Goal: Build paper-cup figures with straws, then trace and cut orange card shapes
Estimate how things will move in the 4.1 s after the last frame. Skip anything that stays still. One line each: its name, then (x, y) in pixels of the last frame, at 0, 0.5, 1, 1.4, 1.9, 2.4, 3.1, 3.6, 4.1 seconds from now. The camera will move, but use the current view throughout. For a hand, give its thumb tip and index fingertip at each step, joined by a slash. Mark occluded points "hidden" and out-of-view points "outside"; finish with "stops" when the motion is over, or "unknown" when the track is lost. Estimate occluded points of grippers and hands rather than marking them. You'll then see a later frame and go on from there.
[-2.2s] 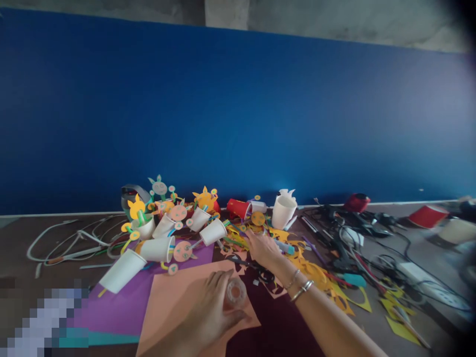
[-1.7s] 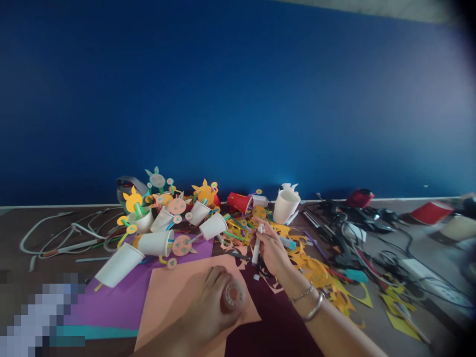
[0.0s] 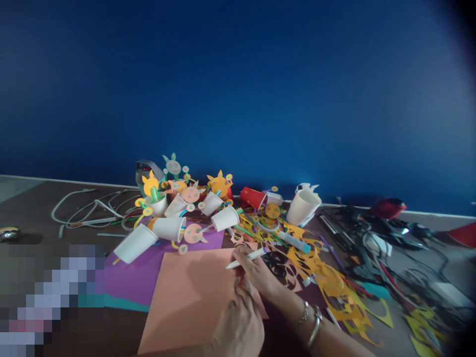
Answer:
white marker with purple end: (246, 258) (244, 255) (230, 257) (237, 252) (243, 250) stops
left hand: (248, 307)/(249, 287) (251, 309)/(251, 287) (253, 311)/(255, 290) (243, 297)/(248, 297) (243, 304)/(247, 314) (247, 309)/(251, 321) (241, 306)/(253, 301) (241, 311)/(253, 294) (247, 313)/(253, 291)
right hand: (234, 250)/(236, 264) (233, 249)/(239, 261) (223, 256)/(234, 262) (229, 244)/(233, 255) (237, 240)/(234, 249) (236, 241)/(233, 251) (237, 241)/(233, 251) (236, 241)/(233, 253) (234, 244)/(237, 251)

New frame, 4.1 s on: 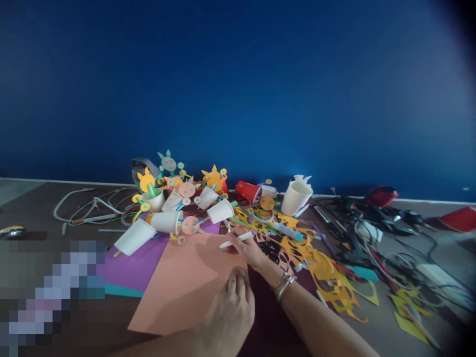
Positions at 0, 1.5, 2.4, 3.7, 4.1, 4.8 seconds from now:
white marker with purple end: (236, 240) (219, 255) (250, 251) (261, 285) (253, 283) (270, 292)
left hand: (241, 296)/(247, 276) (251, 298)/(249, 282) (249, 299)/(248, 279) (236, 295)/(245, 279) (230, 282)/(240, 282) (238, 286)/(239, 293)
right hand: (227, 234)/(231, 241) (218, 260)/(224, 264) (242, 247)/(250, 256) (255, 299)/(239, 267) (243, 297)/(237, 263) (261, 285)/(255, 267)

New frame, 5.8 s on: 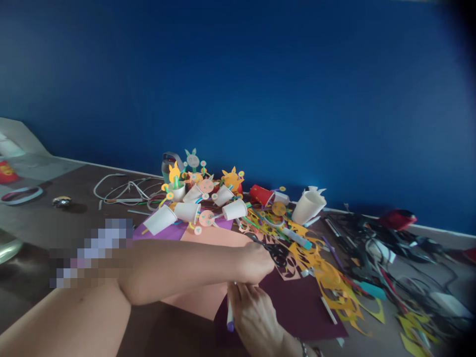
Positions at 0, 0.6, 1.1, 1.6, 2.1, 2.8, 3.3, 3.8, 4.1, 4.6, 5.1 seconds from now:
white marker with purple end: (231, 310) (228, 308) (231, 313) (250, 320) (272, 303) (278, 278) (280, 271) (282, 265) (277, 258) (269, 263) (269, 264)
clear tape roll: hidden hidden hidden hidden hidden hidden hidden hidden (249, 272) (230, 270) (228, 272)
left hand: (258, 273)/(258, 274) (257, 273)/(258, 275) (256, 274)/(257, 274) (249, 275)/(254, 273) (254, 276)/(255, 272) (261, 275)/(257, 274) (257, 273)/(255, 273) (252, 271)/(251, 275) (249, 277)/(249, 273) (225, 277)/(233, 254) (225, 289)/(231, 254)
right hand: (243, 295)/(230, 289) (242, 293)/(230, 291) (243, 297)/(232, 293) (249, 299)/(241, 299) (265, 300)/(255, 296) (266, 281)/(264, 284) (268, 272)/(267, 277) (274, 261)/(271, 266) (269, 254)/(261, 248) (262, 259)/(254, 251) (262, 260)/(253, 252)

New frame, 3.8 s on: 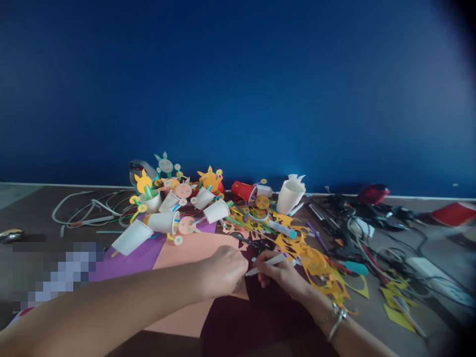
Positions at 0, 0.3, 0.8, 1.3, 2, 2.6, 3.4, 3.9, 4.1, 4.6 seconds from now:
white marker with purple end: (266, 264) (259, 258) (253, 264) (253, 265) (253, 266) (253, 266) (231, 290) (225, 301) (224, 302) (229, 283)
clear tape roll: hidden (234, 277) (213, 279) (210, 283) (210, 284) (212, 286) (211, 286) (212, 285) (212, 285) (212, 291)
left hand: (235, 277)/(235, 281) (234, 283)/(234, 278) (208, 288)/(214, 262) (209, 302)/(211, 262) (212, 294)/(211, 276) (212, 299)/(212, 278) (210, 298)/(210, 282) (211, 294)/(213, 282) (211, 296)/(213, 281) (211, 300)/(212, 280)
right hand: (257, 261)/(256, 266) (251, 255)/(243, 250) (246, 261)/(236, 254) (246, 261)/(236, 255) (246, 261)/(236, 254) (245, 262)/(235, 254) (221, 284)/(224, 289) (218, 288)/(220, 297) (218, 289)/(219, 298) (218, 279)/(223, 286)

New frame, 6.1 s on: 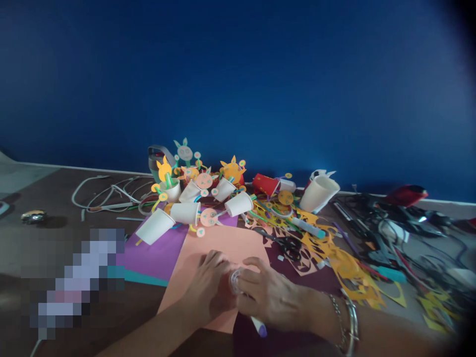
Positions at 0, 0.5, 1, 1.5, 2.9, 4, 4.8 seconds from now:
white marker with purple end: (257, 321) (267, 260) (260, 262) (260, 263) (271, 286) (255, 311) (230, 279)
clear tape roll: (236, 282) (242, 284) (242, 282) (241, 292) (232, 290) (228, 290) (227, 290)
left hand: (233, 298)/(239, 274) (242, 304)/(238, 273) (233, 297)/(234, 275) (236, 314)/(230, 281) (238, 314)/(230, 284) (234, 300)/(230, 287) (233, 307)/(229, 284)
right hand: (242, 301)/(244, 305) (259, 263)/(249, 255) (265, 270)/(247, 261) (265, 271)/(247, 260) (262, 280)/(257, 282) (246, 303)/(244, 306) (228, 289)/(237, 290)

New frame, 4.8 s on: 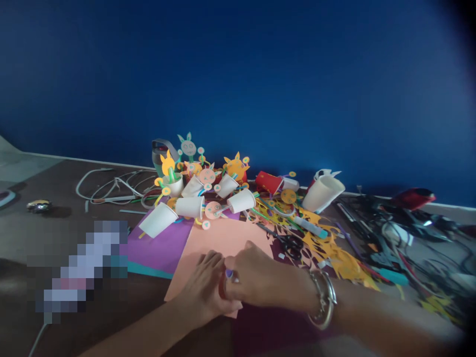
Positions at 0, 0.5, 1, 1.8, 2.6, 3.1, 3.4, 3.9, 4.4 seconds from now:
white marker with purple end: (231, 275) (244, 322) (273, 249) (280, 240) (289, 235) (269, 265) (271, 263) (272, 263) (271, 274)
clear tape roll: (230, 285) (229, 285) (237, 288) (239, 250) (251, 247) stops
pale orange card sheet: (221, 263) (221, 263) (221, 263) (231, 261) (230, 258) (237, 248) stops
left hand: (233, 302)/(230, 279) (228, 296)/(228, 281) (237, 309)/(233, 276) (222, 249)/(219, 230) (228, 271)/(246, 254) (228, 265)/(249, 249) (222, 261)/(244, 245) (222, 267)/(243, 246) (228, 267)/(242, 250)
right hand: (229, 284)/(237, 285) (236, 309)/(234, 307) (263, 243)/(255, 240) (276, 236)/(261, 235) (285, 231)/(274, 224) (261, 259)/(258, 269) (261, 259)/(265, 266) (258, 258)/(261, 264) (256, 266)/(266, 272)

